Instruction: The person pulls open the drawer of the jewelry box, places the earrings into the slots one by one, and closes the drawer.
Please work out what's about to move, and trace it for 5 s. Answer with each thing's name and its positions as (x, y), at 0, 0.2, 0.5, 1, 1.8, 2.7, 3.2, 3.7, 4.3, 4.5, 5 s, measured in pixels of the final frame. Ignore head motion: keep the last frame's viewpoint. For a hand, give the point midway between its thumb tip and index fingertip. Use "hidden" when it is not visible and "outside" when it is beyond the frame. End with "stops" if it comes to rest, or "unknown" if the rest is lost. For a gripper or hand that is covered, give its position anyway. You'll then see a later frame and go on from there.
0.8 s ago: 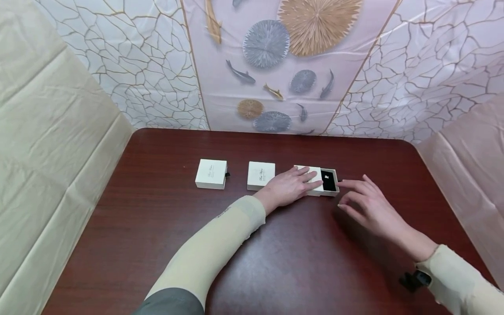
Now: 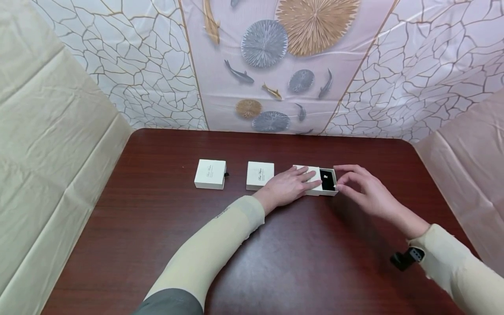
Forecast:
right hand: (342, 188) (341, 184) (338, 182) (335, 181) (333, 184) (332, 185) (333, 185) (333, 184) (334, 184) (334, 184) (339, 177)

